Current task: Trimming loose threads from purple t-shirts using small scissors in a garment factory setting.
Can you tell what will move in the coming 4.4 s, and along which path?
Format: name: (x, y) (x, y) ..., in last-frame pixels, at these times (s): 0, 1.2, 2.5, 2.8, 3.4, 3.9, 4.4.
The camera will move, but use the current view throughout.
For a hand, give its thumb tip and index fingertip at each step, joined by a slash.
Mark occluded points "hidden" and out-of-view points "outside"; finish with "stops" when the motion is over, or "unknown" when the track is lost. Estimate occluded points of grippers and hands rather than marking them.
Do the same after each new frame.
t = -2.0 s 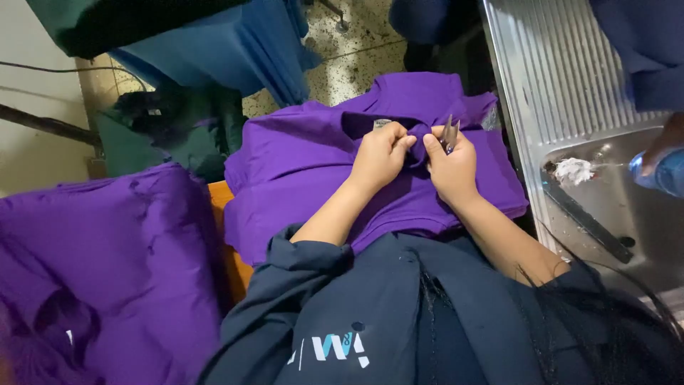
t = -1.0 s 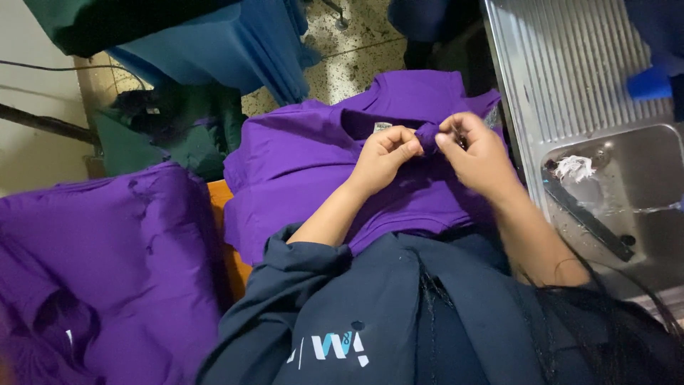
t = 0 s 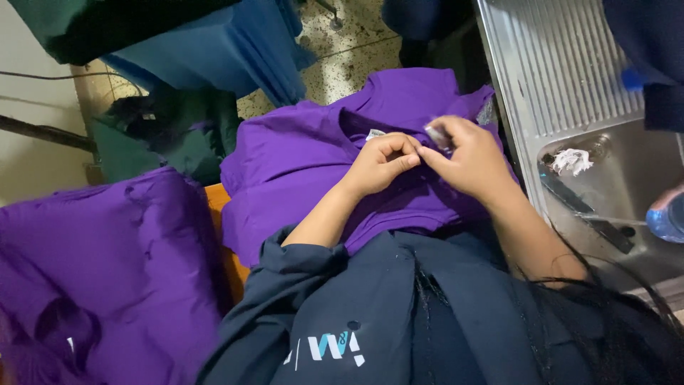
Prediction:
small thread snips with blue handle: (439, 137) (437, 151) (447, 140) (420, 148) (360, 166) (388, 156) (372, 156)
purple t-shirt: (372, 170) (375, 168) (366, 173) (355, 186) stops
left hand: (420, 159)/(416, 163) (416, 145)/(421, 141) (297, 136)/(299, 131) (321, 184)/(315, 168) (321, 174)/(317, 155) (332, 180)/(323, 158) (340, 182)/(333, 165)
right hand: (423, 151)/(431, 129) (423, 156)/(429, 156) (432, 159)/(441, 150) (369, 180)/(365, 163) (334, 171)/(335, 152) (361, 155)/(366, 157) (355, 163)/(358, 169)

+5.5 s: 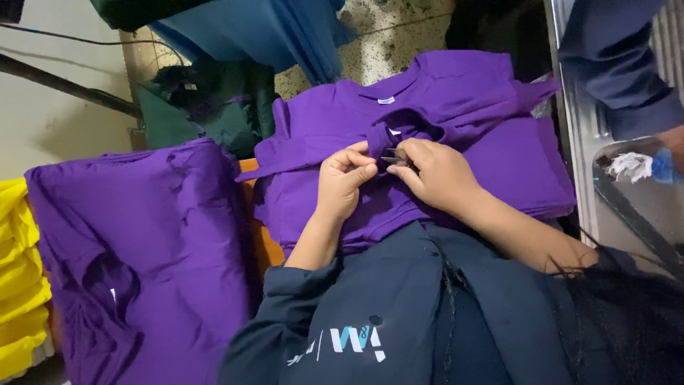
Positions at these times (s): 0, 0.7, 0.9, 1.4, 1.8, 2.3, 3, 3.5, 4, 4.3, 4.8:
small thread snips with blue handle: (399, 157) (403, 150) (407, 151) (393, 140) (416, 138) (413, 146) (392, 161) (382, 157) (404, 142) (405, 144) (402, 150)
left hand: (376, 167)/(369, 164) (385, 162)/(376, 147) (366, 154)/(367, 152) (374, 162)/(375, 160) (332, 150)/(333, 151) (371, 164)/(364, 160) (370, 179)/(371, 183) (365, 175)/(368, 184) (360, 159)/(360, 166) (359, 164)/(358, 169) (362, 161)/(365, 172)
right hand: (394, 168)/(400, 157) (395, 157)/(401, 148) (391, 154)/(385, 133) (373, 156)/(384, 158) (399, 137)/(396, 121) (390, 136)/(389, 129) (390, 177)/(390, 156) (383, 170)/(391, 162) (380, 152)/(384, 151) (380, 157)/(386, 152) (380, 162)/(381, 160)

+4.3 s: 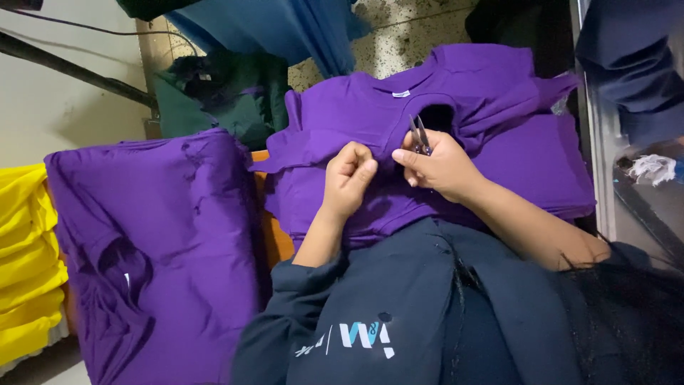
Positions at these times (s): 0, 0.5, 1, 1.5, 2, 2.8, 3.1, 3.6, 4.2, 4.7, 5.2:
small thread snips with blue handle: (421, 140) (418, 146) (415, 153) (403, 164) (410, 148) (416, 140) (415, 144) (406, 157) (402, 159) stops
left hand: (374, 159)/(373, 164) (377, 157)/(380, 167) (372, 168)/(380, 180) (380, 171)/(387, 178) (375, 160)/(381, 175) (389, 154)/(382, 151) (378, 149)/(379, 160) (382, 156)/(383, 160) (386, 162)/(386, 167) stops
right hand: (396, 152)/(401, 148) (396, 158)/(396, 156) (402, 166)/(406, 143) (408, 180)/(411, 157) (401, 162)/(406, 142) (396, 149)/(400, 151) (394, 155)/(398, 157) (403, 173)/(406, 151) (406, 172)/(408, 153) (408, 171)/(412, 162) (408, 172)/(416, 165)

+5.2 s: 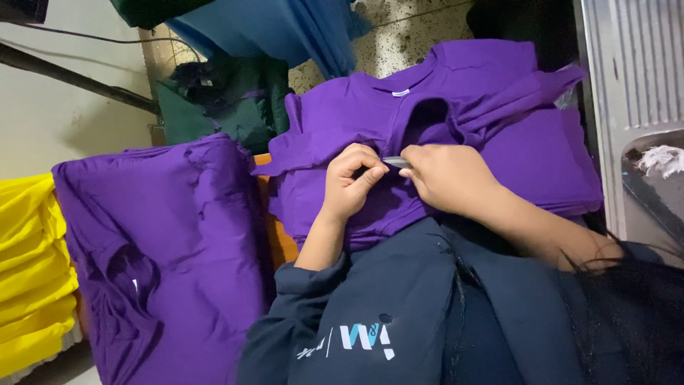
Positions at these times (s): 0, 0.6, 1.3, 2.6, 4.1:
small thread snips with blue handle: (399, 161) (404, 156) (405, 146) (566, 80) (553, 141)
purple t-shirt: (398, 168) (397, 167) (397, 166) (422, 147) (432, 176)
left hand: (384, 166)/(384, 171) (371, 157)/(375, 164) (367, 154)/(370, 164) (280, 163)/(287, 147) (286, 205)/(293, 199)
right hand: (407, 173)/(414, 166) (410, 169)/(416, 155) (410, 156)/(412, 146) (578, 93)/(558, 86) (555, 144)/(548, 138)

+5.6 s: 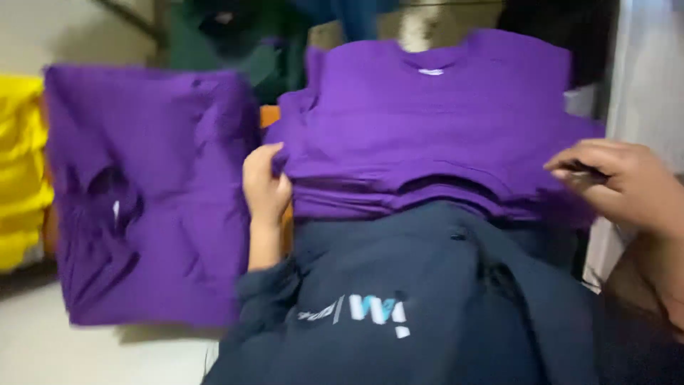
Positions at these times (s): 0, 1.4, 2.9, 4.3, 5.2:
small thread snips with blue handle: (582, 169) (376, 206) (630, 229) (607, 222) (639, 231)
purple t-shirt: (427, 171) (406, 175) (485, 179) (472, 179) (485, 168)
left hand: (282, 167)/(282, 147) (283, 188)/(293, 185) (549, 216)/(570, 198) (527, 228)/(537, 213) (629, 229)/(609, 228)
right hand: (562, 178)/(548, 169) (379, 209)/(381, 205) (603, 218)/(608, 204) (627, 234)/(605, 214) (620, 229)/(611, 218)

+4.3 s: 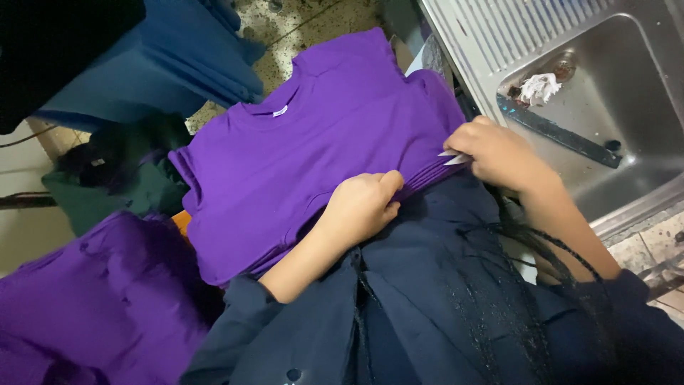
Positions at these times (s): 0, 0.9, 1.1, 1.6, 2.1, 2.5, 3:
small thread snips with blue handle: (457, 157) (483, 150) (485, 127) (477, 128) (471, 129) (478, 126) (465, 136)
purple t-shirt: (331, 192) (333, 179) (335, 177) (338, 176) (340, 175) (335, 183) (333, 182)
left hand: (392, 208)/(390, 192) (440, 174)/(438, 175) (446, 164)/(441, 141) (436, 195)/(456, 192) (445, 216)/(463, 215) (393, 217)/(387, 203) (371, 183)/(382, 165)
right hand: (477, 158)/(452, 152) (471, 156)/(458, 152) (470, 132)/(465, 128) (504, 100)/(514, 93) (458, 135)/(456, 126) (456, 136)/(456, 127) (457, 141)/(459, 140)

